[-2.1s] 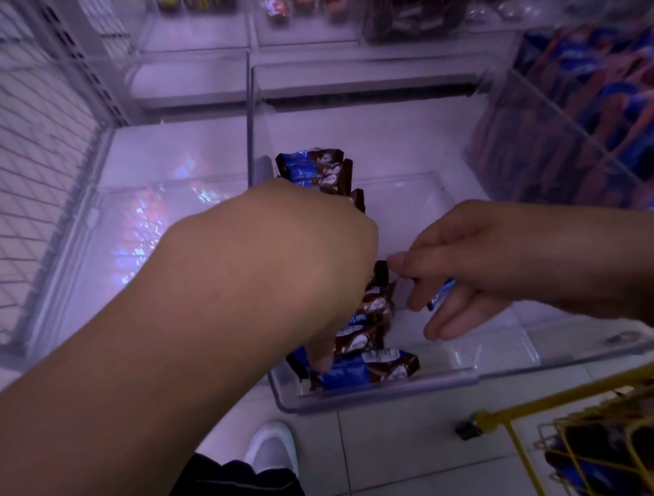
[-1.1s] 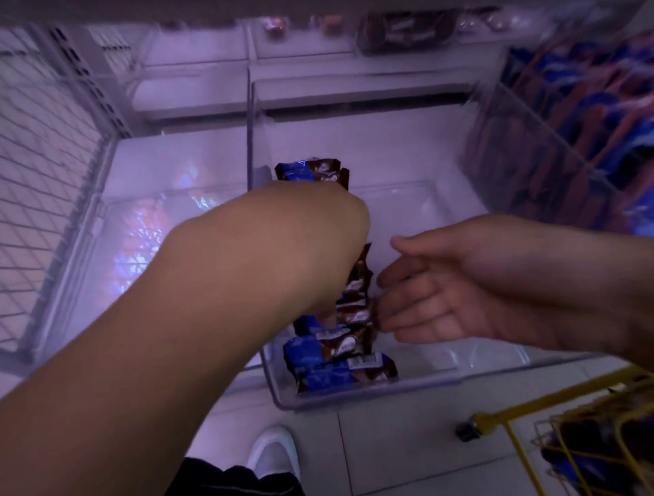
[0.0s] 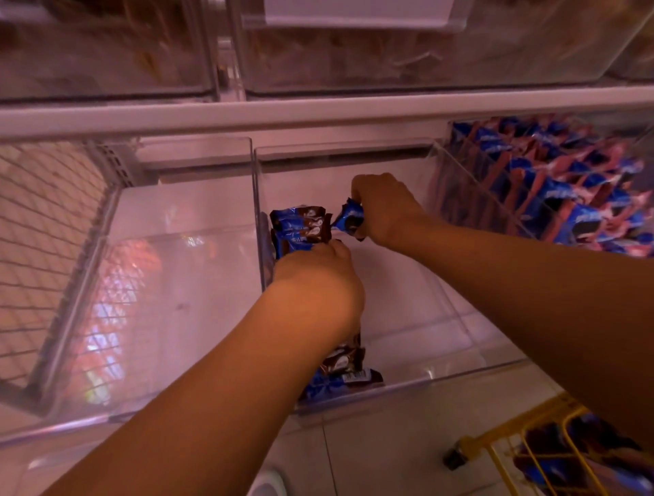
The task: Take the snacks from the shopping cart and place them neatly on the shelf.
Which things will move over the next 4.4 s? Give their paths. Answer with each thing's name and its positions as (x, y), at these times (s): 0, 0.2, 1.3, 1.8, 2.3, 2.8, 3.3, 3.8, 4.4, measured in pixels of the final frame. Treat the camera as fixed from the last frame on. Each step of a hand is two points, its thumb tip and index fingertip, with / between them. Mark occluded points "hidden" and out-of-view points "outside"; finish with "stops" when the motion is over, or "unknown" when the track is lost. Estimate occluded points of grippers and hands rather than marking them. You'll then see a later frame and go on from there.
left hand: (330, 311)/(329, 242) (327, 312)/(329, 249) outside outside outside outside outside outside outside
right hand: (352, 229)/(357, 198) (369, 227)/(373, 201) outside outside outside outside outside outside outside

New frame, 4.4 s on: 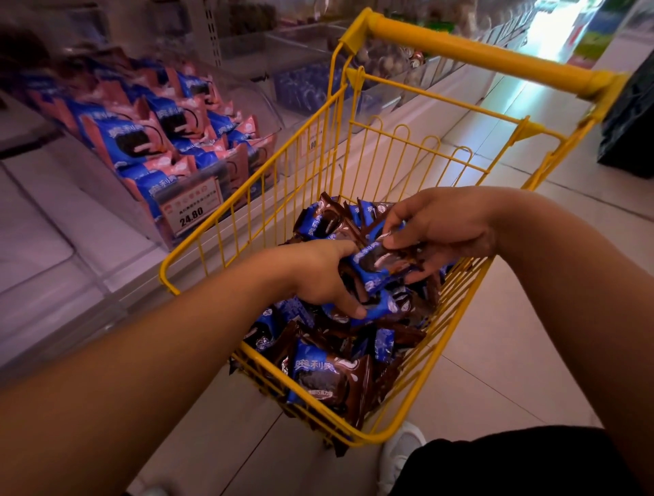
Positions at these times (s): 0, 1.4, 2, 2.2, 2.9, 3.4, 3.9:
bunch of blue and brown snack packets: (376, 266) (310, 208) (255, 187) (207, 205) outside outside outside
left hand: (363, 313)/(363, 251) (276, 196)/(287, 189) (285, 232)/(263, 176) (220, 250)/(217, 183) outside outside outside
right hand: (389, 246)/(383, 246) (344, 181)/(340, 176) (296, 173)/(292, 172) (232, 182)/(209, 137) outside outside outside

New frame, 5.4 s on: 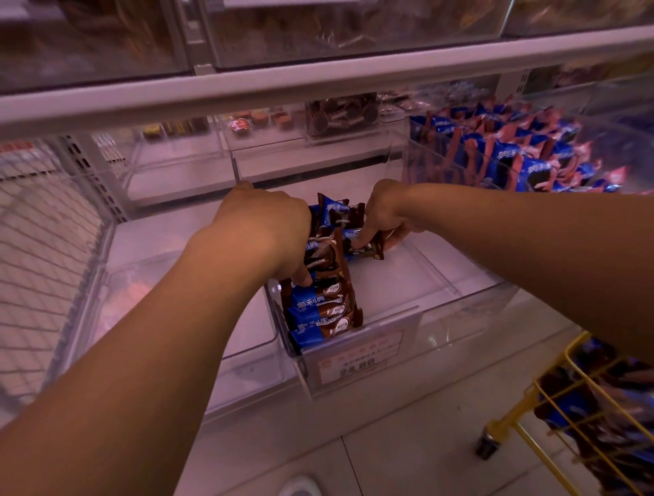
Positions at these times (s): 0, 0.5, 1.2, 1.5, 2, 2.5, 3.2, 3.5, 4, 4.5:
bunch of blue and brown snack packets: (345, 230) (345, 230) (343, 229) (358, 224) (344, 232) (349, 231) hidden hidden hidden (379, 242)
left hand: (313, 279)/(296, 238) (312, 275)/(295, 235) (329, 250)/(301, 223) (346, 258)/(312, 224) (347, 297)/(338, 281) (342, 284)/(335, 262) outside outside outside outside
right hand: (354, 245)/(365, 226) (368, 235)/(359, 223) (339, 201)/(325, 196) (368, 223)/(361, 215) (356, 256)/(352, 220) (358, 246)/(356, 207) outside outside outside outside

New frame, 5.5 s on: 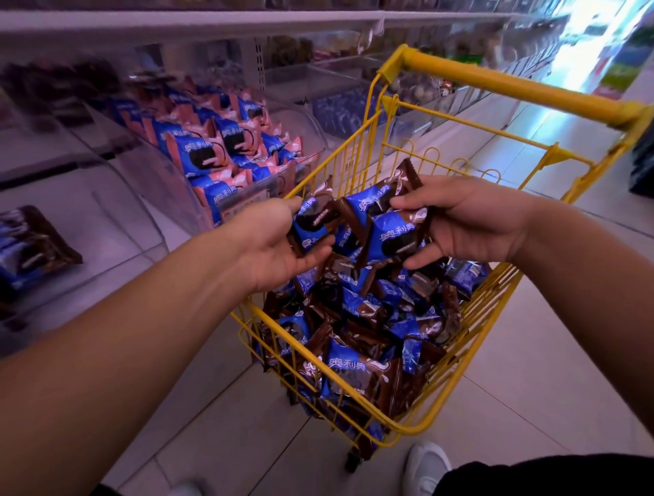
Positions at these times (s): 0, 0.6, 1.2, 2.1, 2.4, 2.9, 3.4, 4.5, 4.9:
bunch of blue and brown snack packets: (373, 223) (369, 206) (354, 210) (359, 230) (349, 214) (327, 204) (42, 181) (21, 275) (57, 272)
left hand: (309, 204)/(327, 205) (352, 211)/(341, 197) (372, 233)/(345, 202) (329, 272)/(367, 215) (347, 254)/(343, 205) (314, 225)/(316, 176) outside outside outside
right hand: (395, 208)/(368, 203) (397, 164)/(385, 175) (378, 144)/(350, 199) (372, 282)/(332, 205) (359, 256)/(342, 206) (320, 245)/(318, 186) outside/(17, 161) (41, 314)/outside (18, 237)/(3, 198)

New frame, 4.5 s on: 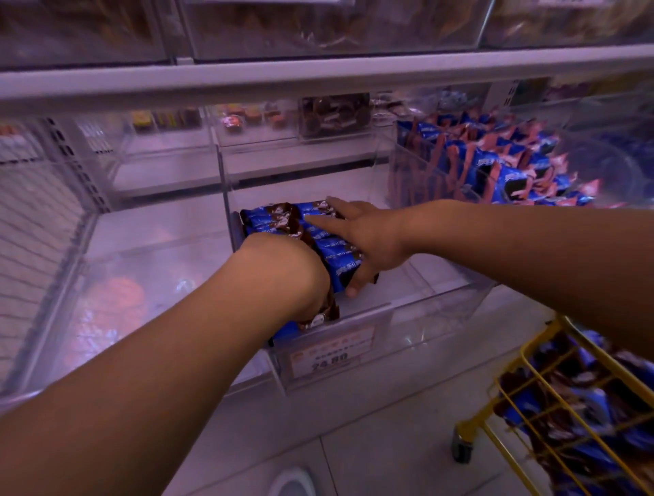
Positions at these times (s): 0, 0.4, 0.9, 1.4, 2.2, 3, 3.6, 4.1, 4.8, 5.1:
bunch of blue and brown snack packets: (339, 256) (359, 260) stops
left hand: (296, 300)/(297, 276) (389, 226)/(364, 221) outside outside outside outside outside outside outside outside
right hand: (346, 293)/(308, 213) (421, 238)/(404, 201) outside outside outside outside outside outside outside outside

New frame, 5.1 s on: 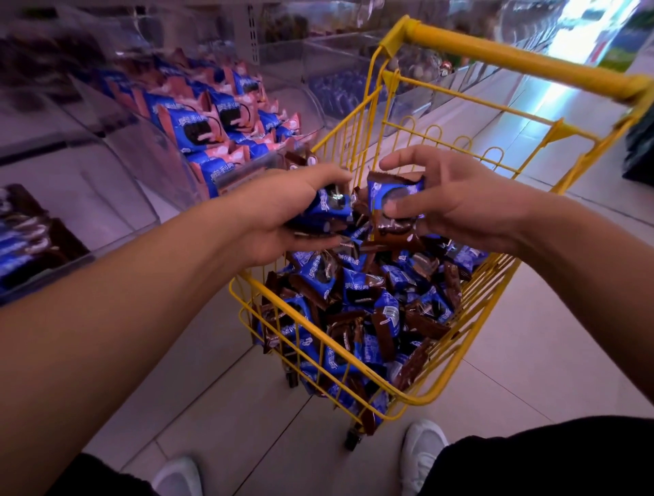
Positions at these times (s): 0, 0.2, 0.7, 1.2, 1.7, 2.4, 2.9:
bunch of blue and brown snack packets: (358, 205) (362, 192) (351, 215) (352, 223) (283, 238) outside outside
left hand: (355, 178)/(349, 184) (352, 158)/(373, 198) (357, 194)/(369, 206) (350, 276)/(372, 212) (259, 287)/(260, 214) outside (3, 290)/outside
right hand: (384, 212)/(374, 175) (390, 197)/(372, 176) (398, 228)/(384, 166) (379, 262)/(347, 157) (301, 282)/(272, 209) (1, 250)/outside (17, 329)/outside

